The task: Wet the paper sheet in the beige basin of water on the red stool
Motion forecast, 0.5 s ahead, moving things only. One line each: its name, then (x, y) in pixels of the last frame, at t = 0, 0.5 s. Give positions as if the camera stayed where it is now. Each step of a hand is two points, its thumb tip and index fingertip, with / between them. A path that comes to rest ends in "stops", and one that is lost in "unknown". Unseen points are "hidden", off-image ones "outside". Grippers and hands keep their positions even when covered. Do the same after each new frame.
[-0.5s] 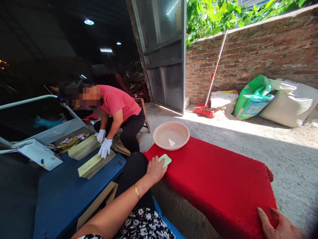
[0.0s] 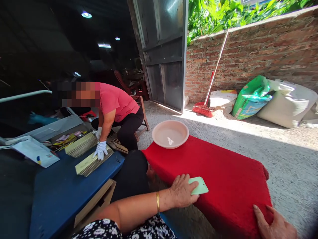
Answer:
mint green scrub brush: (197, 186) (195, 179)
left hand: (197, 198)/(195, 184) (197, 191)/(194, 178)

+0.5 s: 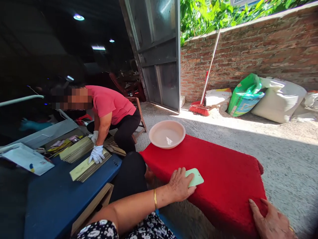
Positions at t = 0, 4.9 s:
mint green scrub brush: (193, 178) (218, 196)
left hand: (195, 189)/(192, 177) (180, 166)/(183, 162)
right hand: (253, 196)/(261, 201) (211, 200)/(219, 196)

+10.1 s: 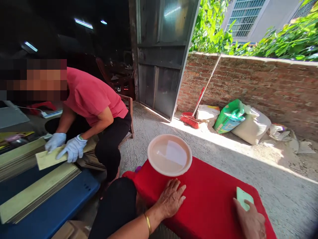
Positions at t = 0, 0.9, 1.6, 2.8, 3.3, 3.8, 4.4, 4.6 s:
mint green scrub brush: hidden (217, 178) (233, 178) (200, 171) (193, 175) (241, 215) (205, 198) (208, 200)

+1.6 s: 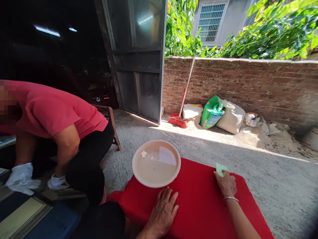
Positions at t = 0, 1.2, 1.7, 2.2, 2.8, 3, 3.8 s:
mint green scrub brush: (222, 171) (191, 172) (185, 178) (234, 207) (199, 200) (202, 201) (194, 183)
right hand: (217, 170)/(223, 171) (187, 176)/(190, 172) (185, 184)/(185, 178) (229, 211)/(232, 209) (195, 206)/(196, 198) (201, 206)/(202, 197) (190, 189)/(192, 183)

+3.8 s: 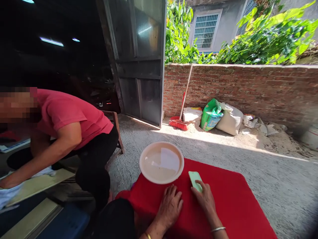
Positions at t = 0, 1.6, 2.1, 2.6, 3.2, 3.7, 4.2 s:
mint green scrub brush: (196, 181) (216, 210) (239, 213) (173, 209) (181, 233) outside (211, 211)
left hand: (179, 200)/(182, 194) (171, 189)/(173, 184) (166, 187)/(170, 186) (153, 179)/(158, 177) (157, 178)/(162, 177) (161, 180)/(165, 178) (161, 180)/(165, 178)
right hand: (193, 186)/(195, 182) (212, 219)/(212, 212) (229, 212)/(231, 212) (174, 221)/(174, 212) outside/(181, 236) outside (204, 218)/(209, 215)

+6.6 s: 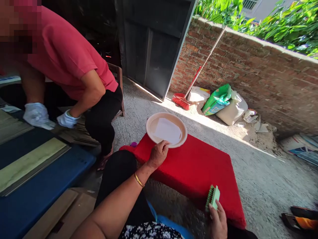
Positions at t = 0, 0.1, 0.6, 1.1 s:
mint green scrub brush: hidden (189, 198) (218, 208) (207, 206)

